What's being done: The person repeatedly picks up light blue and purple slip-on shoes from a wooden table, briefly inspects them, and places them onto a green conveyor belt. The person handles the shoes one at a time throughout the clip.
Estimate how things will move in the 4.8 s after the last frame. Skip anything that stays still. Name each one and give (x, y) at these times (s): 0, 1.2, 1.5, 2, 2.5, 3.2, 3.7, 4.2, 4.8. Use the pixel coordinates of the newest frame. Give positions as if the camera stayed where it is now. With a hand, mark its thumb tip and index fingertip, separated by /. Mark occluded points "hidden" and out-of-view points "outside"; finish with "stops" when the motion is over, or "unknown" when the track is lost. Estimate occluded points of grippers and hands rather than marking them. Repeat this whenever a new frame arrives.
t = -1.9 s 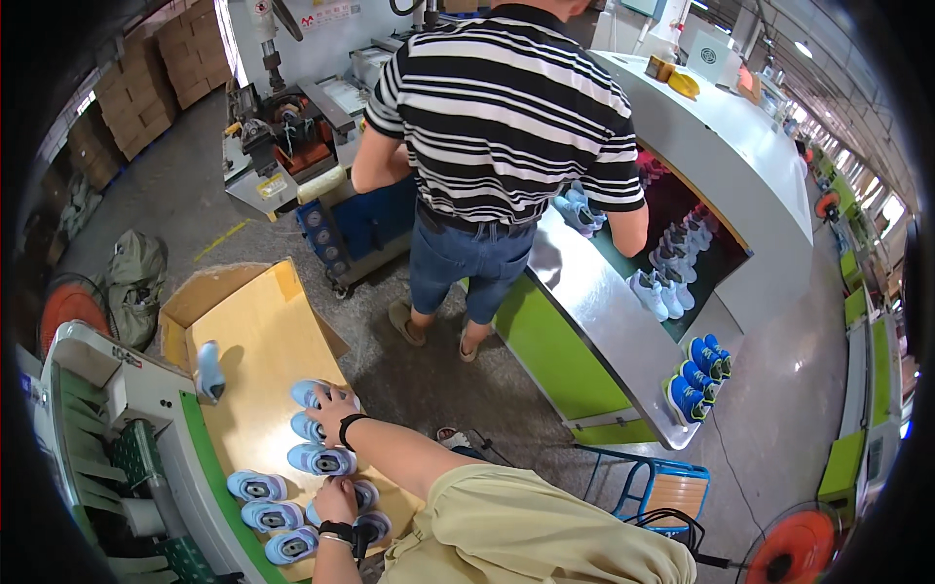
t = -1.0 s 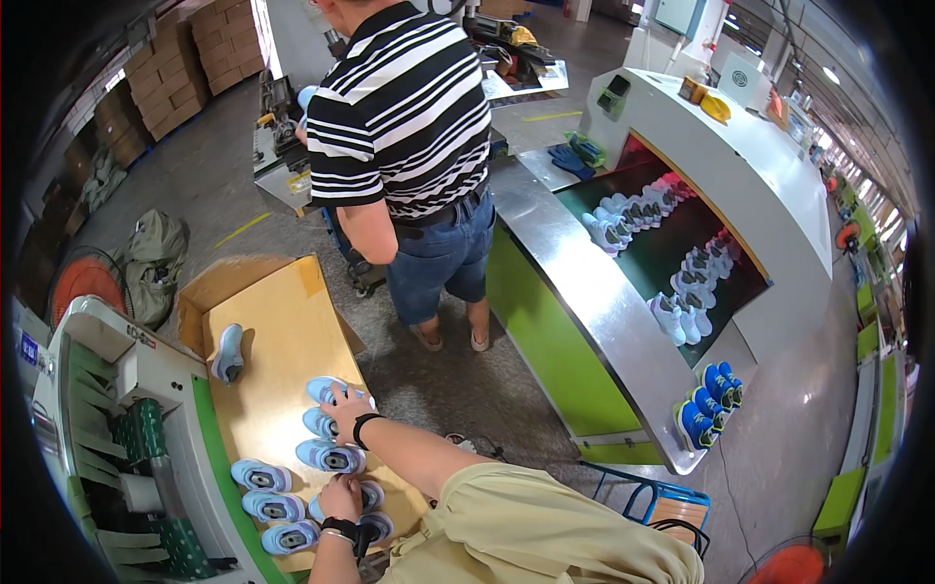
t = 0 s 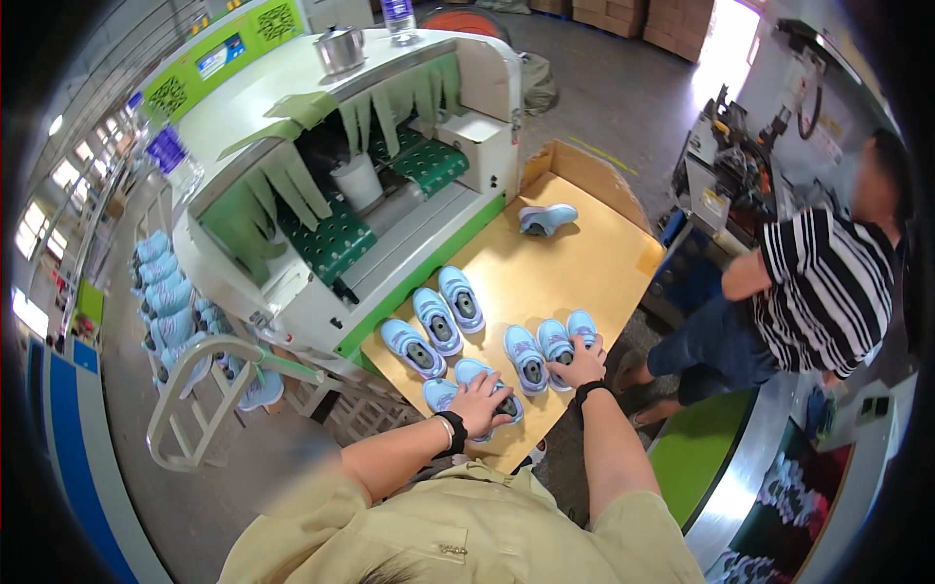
light blue and purple shoe: (546, 219) (546, 219) (546, 219) (546, 219) (546, 219) (533, 247) (517, 307) (526, 297) (526, 297)
light blue and purple shoe: hidden (563, 254) (562, 253) (603, 270) (612, 337) (616, 347) stops
right hand: (552, 369)/(572, 340) (563, 341)/(580, 310) (549, 287)/(548, 255) (599, 292)/(618, 260) (617, 344)/(620, 326) (548, 236)/(552, 229) (520, 327)/(514, 302) (542, 294)/(537, 277) (567, 222)/(579, 208)

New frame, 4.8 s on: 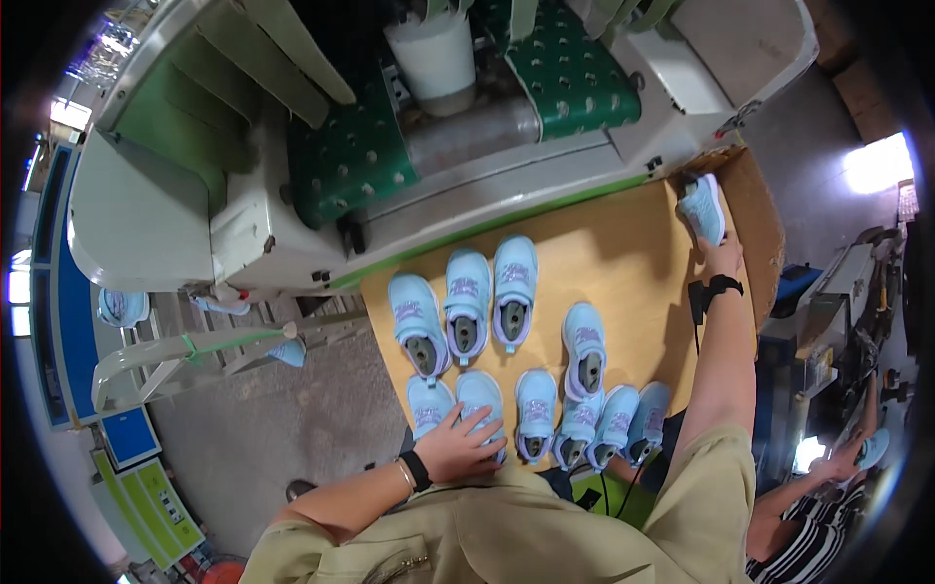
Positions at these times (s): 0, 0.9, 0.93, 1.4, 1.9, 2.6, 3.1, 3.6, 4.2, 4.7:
light blue and purple shoe: (703, 210) (559, 369) (560, 370) (561, 368) (565, 352) stops
light blue and purple shoe: hidden hidden hidden hidden (673, 326) (657, 262) (537, 408) (321, 111) (250, 108) (250, 108)
light blue and purple shoe: (513, 291) (513, 291) (513, 291) (513, 291) (513, 291) (513, 291) (513, 291) (526, 283) (594, 111) (499, 1)
left hand: (493, 466)/(503, 440) (498, 456)/(507, 433) (498, 455)/(507, 433) (534, 428)/(525, 372) (575, 380)/(568, 323) (516, 413)/(518, 374) (562, 410)/(526, 319) (410, 128)/(338, 75) (466, 398)/(466, 363) (484, 427)/(486, 399)
right hand: (703, 241)/(725, 236) (574, 335)/(567, 308) (577, 343)/(570, 316) (649, 437)/(672, 412) (632, 443)/(663, 416) (680, 267)/(684, 273) (540, 422)/(578, 401) (527, 302)/(563, 265) (623, 185)/(685, 136) (503, 356)/(488, 316)

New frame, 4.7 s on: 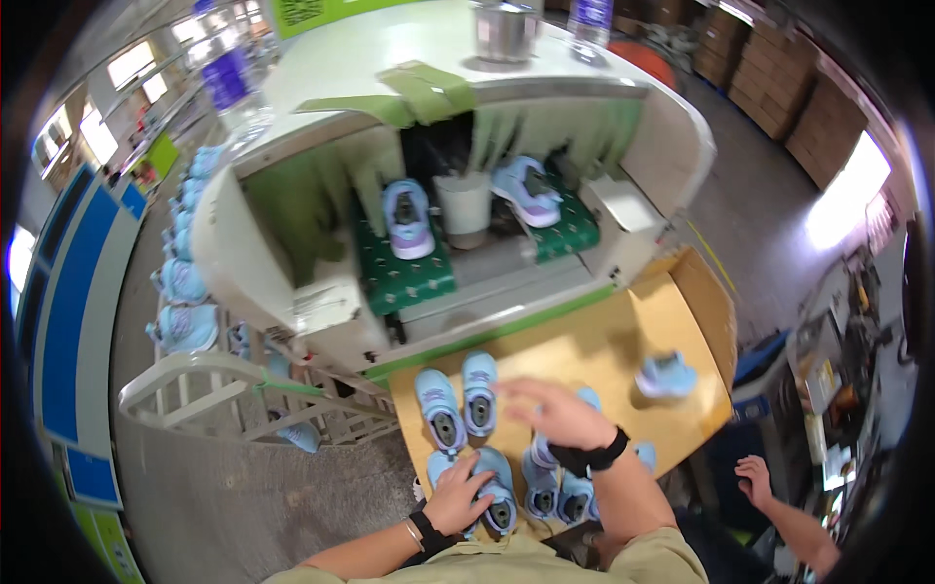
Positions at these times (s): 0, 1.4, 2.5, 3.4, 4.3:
light blue and purple shoe: (666, 377) (513, 493) (416, 419) stops
left hand: (493, 497)/(491, 474) (488, 499)/(503, 458) (408, 384)/(395, 370) (381, 416)/(389, 408) (397, 443)/(382, 409)
right hand: (509, 413)/(495, 387) (564, 489)/(570, 451) outside outside (558, 329)/(578, 350)

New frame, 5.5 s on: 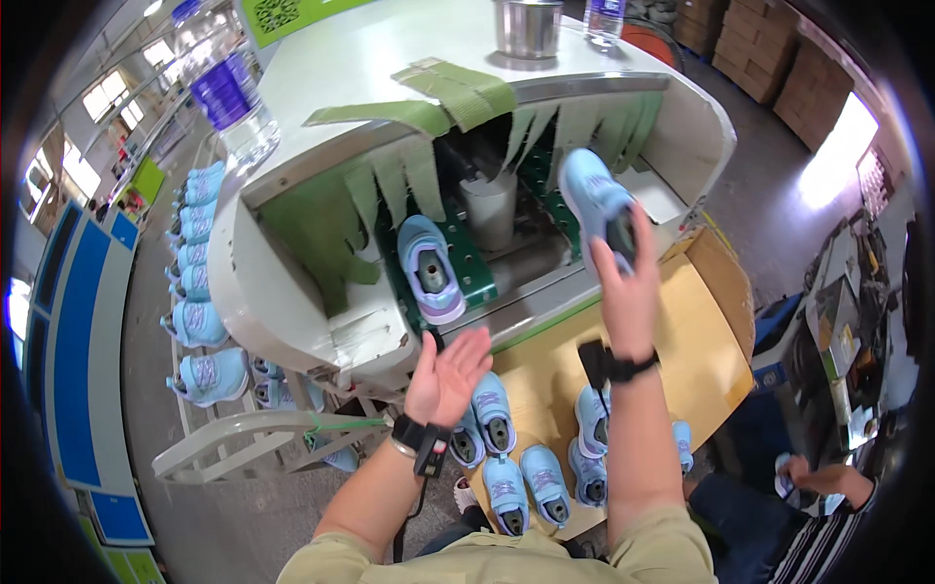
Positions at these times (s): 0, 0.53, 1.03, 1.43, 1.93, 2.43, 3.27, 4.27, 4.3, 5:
light blue and purple shoe: (600, 209) (548, 175) (548, 175) (548, 175) (548, 175) (548, 175) hidden hidden hidden hidden
light blue and purple shoe: (492, 413) (492, 413) (492, 413) (492, 413) (496, 405) (596, 276) (550, 183) stops
light blue and purple shoe: hidden (690, 322) (681, 318) (570, 424) (466, 309) (445, 271) (432, 228) stops
light blue and purple shoe: hidden hidden hidden hidden hidden hidden (601, 324) (492, 421) (490, 419) (449, 280)
light blue and purple shoe: (546, 485) (546, 485) (546, 485) (546, 485) (546, 485) (546, 485) (546, 485) (546, 485) (546, 485) (586, 419)
left hand: (430, 334)/(476, 329) (471, 428)/(488, 424) (468, 438)/(479, 433) (507, 419)/(560, 449) (433, 293)/(498, 291) (431, 293)/(480, 288) (458, 424)/(482, 426) (467, 428)/(521, 424) (465, 420)/(517, 418) (434, 303)/(478, 300)
right hand: (597, 251)/(636, 208) (577, 397)/(596, 361) (664, 342)/(682, 338) (608, 425)/(606, 391) (495, 434)/(507, 394) (616, 312)/(645, 269) (594, 427)/(601, 403) (537, 489)/(548, 449) (548, 492)/(561, 456) (583, 455)/(621, 410)

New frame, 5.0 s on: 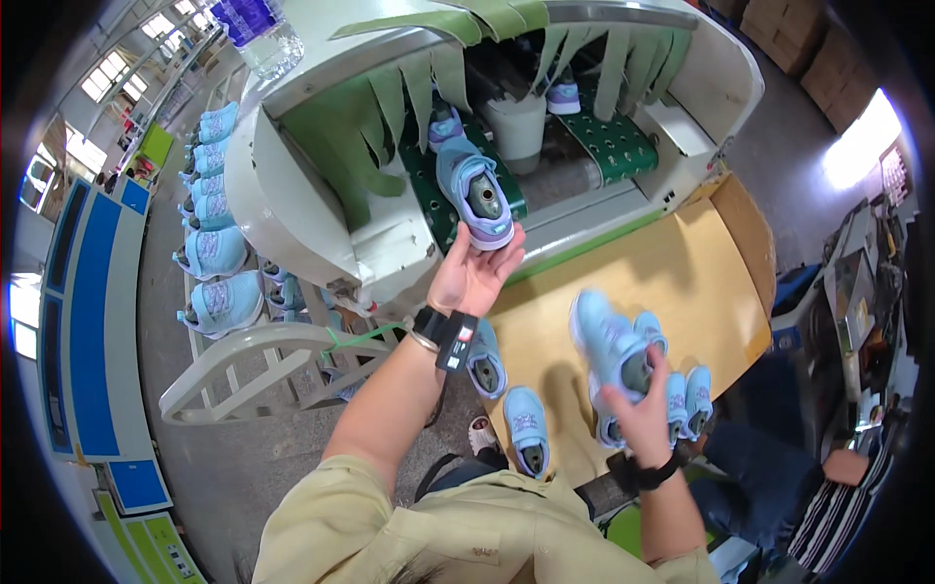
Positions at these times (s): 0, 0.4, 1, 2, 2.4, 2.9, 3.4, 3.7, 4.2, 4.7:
light blue and purple shoe: (485, 359) (485, 359) (482, 353) (513, 369) (513, 369) (515, 366) (505, 369) (513, 364) stops
light blue and purple shoe: (475, 193) (467, 168) (467, 168) (467, 168) (467, 168) hidden hidden hidden hidden hidden
light blue and purple shoe: (614, 347) (605, 126) (582, 97) (582, 97) (582, 97) (582, 97) hidden hidden hidden hidden
light blue and purple shoe: (526, 431) (526, 431) (526, 424) (555, 340) stops
light blue and purple shoe: hidden hidden hidden (669, 228) (674, 245) (565, 361) (531, 364) stops
light blue and purple shoe: hidden hidden hidden hidden hidden hidden hidden (792, 321) (792, 321) (671, 264)
left hand: (457, 222)/(502, 220) (461, 304)/(498, 303) (491, 347)/(451, 327) (467, 385)/(461, 372) (473, 397)/(468, 379) (508, 375)/(503, 346) (501, 368)/(507, 352) (496, 364)/(496, 344) (498, 356)/(484, 330) (477, 362)/(462, 333)
right hand: (608, 388)/(647, 342) (612, 150)/(638, 112) (521, 453)/(537, 411) (672, 228)/(698, 246) (677, 262)/(688, 249) (568, 406)/(589, 355) (534, 428)/(563, 371) (567, 452)/(572, 426) (685, 338)/(698, 314) (676, 293)/(686, 278)

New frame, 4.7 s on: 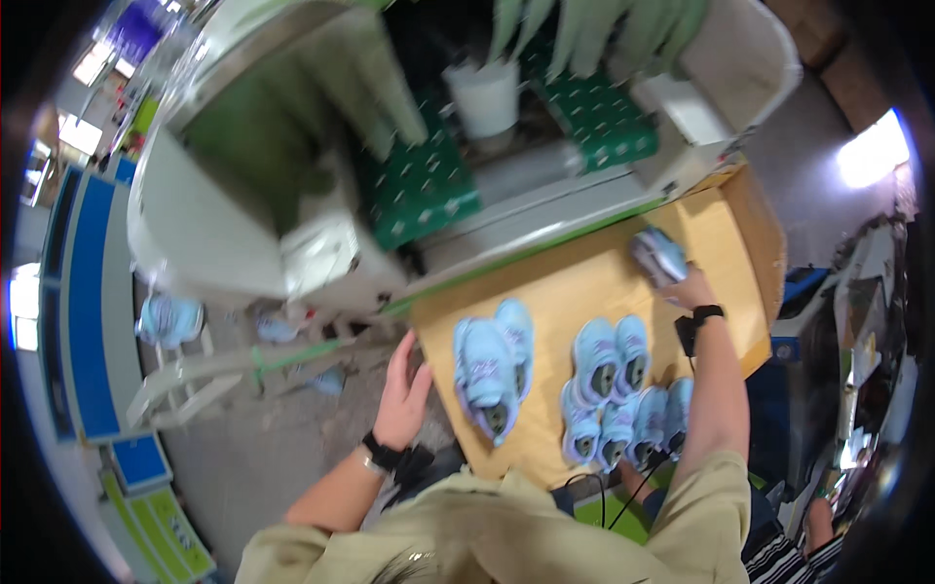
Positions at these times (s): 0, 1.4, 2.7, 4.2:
light blue and purple shoe: (631, 355) (631, 355) (615, 338) (524, 451)
light blue and purple shoe: (679, 415) hidden (677, 404) (679, 443)
light blue and purple shoe: (596, 361) (596, 361) (576, 329) (488, 445)
light blue and purple shoe: (488, 378) (585, 96) (547, 59) hidden
light blue and purple shoe: (659, 257) (385, 155) (385, 155) hidden
light blue and purple shoe: hidden hidden (754, 290) (656, 417)
left hand: (425, 369)/(411, 334) (465, 332)/(472, 314) (618, 373)/(618, 319) (509, 491)/(516, 446)
right hand: (664, 287)/(677, 269) (595, 144)/(620, 88) (644, 423)/(694, 407) (676, 395)/(675, 374)

